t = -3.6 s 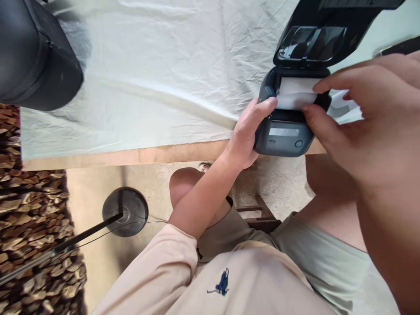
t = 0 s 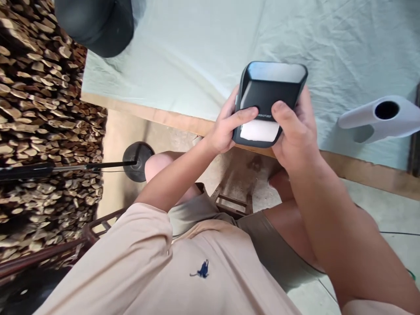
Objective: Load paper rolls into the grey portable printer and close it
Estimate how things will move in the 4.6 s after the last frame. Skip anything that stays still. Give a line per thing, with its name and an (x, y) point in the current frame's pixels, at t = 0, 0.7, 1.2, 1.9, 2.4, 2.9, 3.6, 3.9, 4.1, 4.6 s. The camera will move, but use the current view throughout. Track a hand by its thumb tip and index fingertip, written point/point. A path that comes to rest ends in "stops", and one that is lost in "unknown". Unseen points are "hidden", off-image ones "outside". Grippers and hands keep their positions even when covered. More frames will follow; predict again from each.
grey portable printer: (269, 103) (266, 104) (265, 104) (270, 97) (264, 94) (262, 94) (264, 95) (265, 95) (266, 94) (260, 101)
white paper roll with narrow core: hidden hidden hidden (271, 103) (381, 37) (313, 88) (307, 99) stops
white paper roll with wide core: (374, 116) (374, 116) (374, 116) (374, 116) (374, 116) (374, 116) (395, 108) outside (387, 59) (270, 90)
left hand: (258, 107)/(261, 95) (239, 87)/(262, 94) (239, 92)/(242, 108) (251, 99)/(263, 97) (241, 92)/(262, 98) (236, 90)/(258, 96) (238, 92)/(261, 94) (241, 91)/(264, 94) (246, 92)/(264, 94) (247, 99)/(259, 102)
right hand: (272, 108)/(281, 84) (273, 100)/(291, 68) (263, 125)/(307, 44) (278, 109)/(279, 96) (349, 72)/(368, 28) (293, 105)/(311, 82) (359, 115)/outside outside (389, 69)/outside (277, 106)/(276, 83)

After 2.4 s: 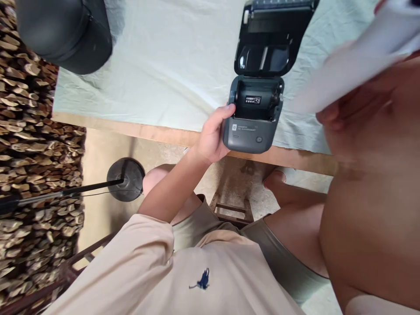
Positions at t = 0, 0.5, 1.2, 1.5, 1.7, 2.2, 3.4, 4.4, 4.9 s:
grey portable printer: (255, 103) (253, 103) (254, 104) (256, 103) (257, 103) (251, 110) (262, 108) (263, 123) (260, 121)
white paper roll with narrow core: (371, 48) (301, 95) (300, 107) stops
white paper roll with wide core: (366, 117) (366, 117) (374, 107) (412, 79) (371, 67) (262, 100) (261, 117) hidden hidden
left hand: (231, 102)/(253, 106) (226, 101)/(248, 105) (228, 102)/(252, 103) (231, 102)/(254, 102) (237, 102)/(255, 103) (239, 109)/(250, 111) (258, 135)/(253, 99) (240, 109)/(256, 109) (234, 99)/(251, 112)
right hand: (337, 80)/(349, 40) (283, 111)/(296, 88) (343, 115)/(395, 77) (400, 92)/(389, 62) (371, 76)/(379, 13) (269, 114)/(265, 92) (314, 86)/(354, 11) (265, 139)/(297, 86) (263, 143)/(291, 86)

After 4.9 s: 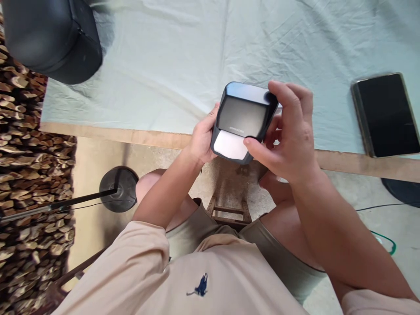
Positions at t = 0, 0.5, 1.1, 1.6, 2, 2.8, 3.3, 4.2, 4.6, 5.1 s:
grey portable printer: (244, 121) (250, 114) (249, 115) (251, 110) (250, 111) (249, 111) stops
white paper roll with narrow core: (276, 105) (276, 105) (276, 105) (276, 105) (276, 105) (314, 84) (308, 81) (306, 73) (303, 82) (304, 76)
white paper roll with wide core: hidden (251, 115) (266, 111) (312, 99) (358, 87) stops
left hand: (220, 102)/(237, 113) (227, 102)/(246, 107) (232, 106)/(245, 107) (229, 104)/(244, 106) (228, 102)/(243, 109) (227, 103)/(243, 107) (227, 103)/(245, 108) (223, 102)/(244, 107) (223, 101)/(245, 106) (225, 101)/(246, 104)
right hand: (248, 141)/(266, 87) (288, 85)/(296, 90) (277, 114)/(277, 85) unknown

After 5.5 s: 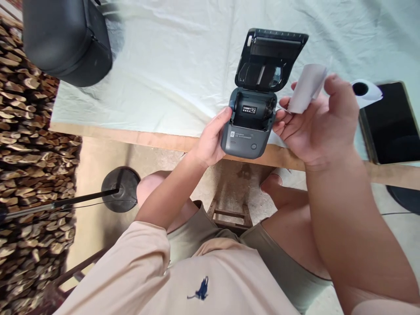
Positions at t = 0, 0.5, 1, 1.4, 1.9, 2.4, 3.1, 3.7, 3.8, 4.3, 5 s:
grey portable printer: (250, 113) (250, 113) (250, 113) (248, 115) (250, 118) (249, 116) (254, 117) (243, 124) (243, 125) (249, 125) (249, 124)
white paper roll with narrow core: (307, 88) (312, 85) (325, 71) (255, 106) (264, 113) (250, 116) (252, 127) hidden hidden hidden hidden
left hand: (229, 106)/(248, 110) (229, 107)/(247, 110) (231, 107)/(244, 113) (233, 109)/(244, 113) (238, 109)/(247, 112) (232, 107)/(244, 115) (250, 136)/(245, 111) (229, 119)/(240, 109) (231, 121)/(240, 108) (243, 120)/(243, 111) (241, 116)/(243, 112)
right hand: (325, 74)/(293, 87) (301, 88)/(306, 84) (323, 72)/(317, 78) (261, 117)/(256, 100) (267, 124)/(264, 107) (263, 123)/(253, 120) unknown

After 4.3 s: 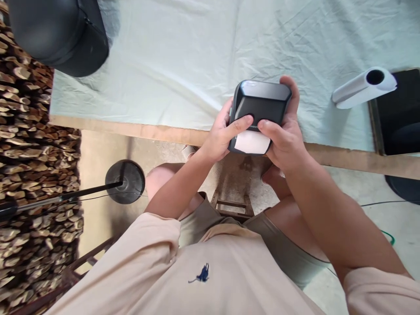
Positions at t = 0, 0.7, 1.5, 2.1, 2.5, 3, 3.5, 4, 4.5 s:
grey portable printer: (259, 116) (258, 115) (254, 114) (259, 104) (261, 107) (256, 102) stops
white paper roll with narrow core: hidden hidden hidden (260, 100) (264, 110) (300, 76) (315, 76) (302, 92) (302, 92)
white paper roll with wide core: (361, 88) (361, 88) (361, 88) (361, 88) (361, 88) (361, 88) (361, 88) (361, 88) (406, 49)
left hand: (254, 111)/(252, 102) (252, 107)/(252, 102) (226, 92)/(246, 102) (236, 94)/(253, 97) (249, 103)/(256, 102) (238, 95)/(253, 100) (238, 94)/(259, 97) stops
right hand: (256, 124)/(279, 80) (262, 123)/(280, 75) (255, 121)/(283, 70) (287, 72)/(315, 49) (266, 115)/(263, 100) (312, 77)/(304, 58) (293, 91)/(307, 71) (319, 86)/(339, 62) (390, 53)/(406, 28)

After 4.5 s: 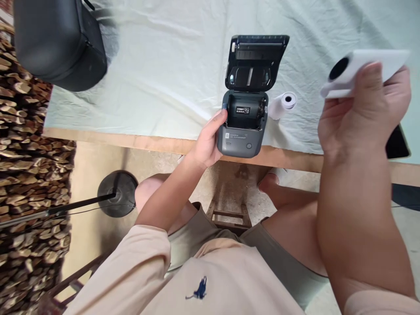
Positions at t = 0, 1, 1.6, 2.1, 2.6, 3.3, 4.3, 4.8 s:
grey portable printer: (244, 115) (241, 113) (246, 122) (230, 121) (239, 121) (248, 118) (241, 113) (241, 113)
white paper roll with wide core: (364, 70) (239, 122) hidden hidden hidden (249, 120) (370, 45) (323, 90)
left hand: (226, 108)/(245, 110) (220, 106)/(237, 114) (242, 130)/(238, 112) (212, 111)/(232, 118) (211, 103)/(236, 109) (228, 108)/(243, 110) (221, 107)/(239, 110) (221, 107)/(242, 110)
right hand: (354, 72)/(365, 52) (238, 131)/(235, 134) (301, 81)/(301, 60) (234, 126)/(254, 89) (243, 129)/(253, 79) (283, 85)/(298, 72) (374, 61)/(350, 46) (308, 104)/(334, 76)

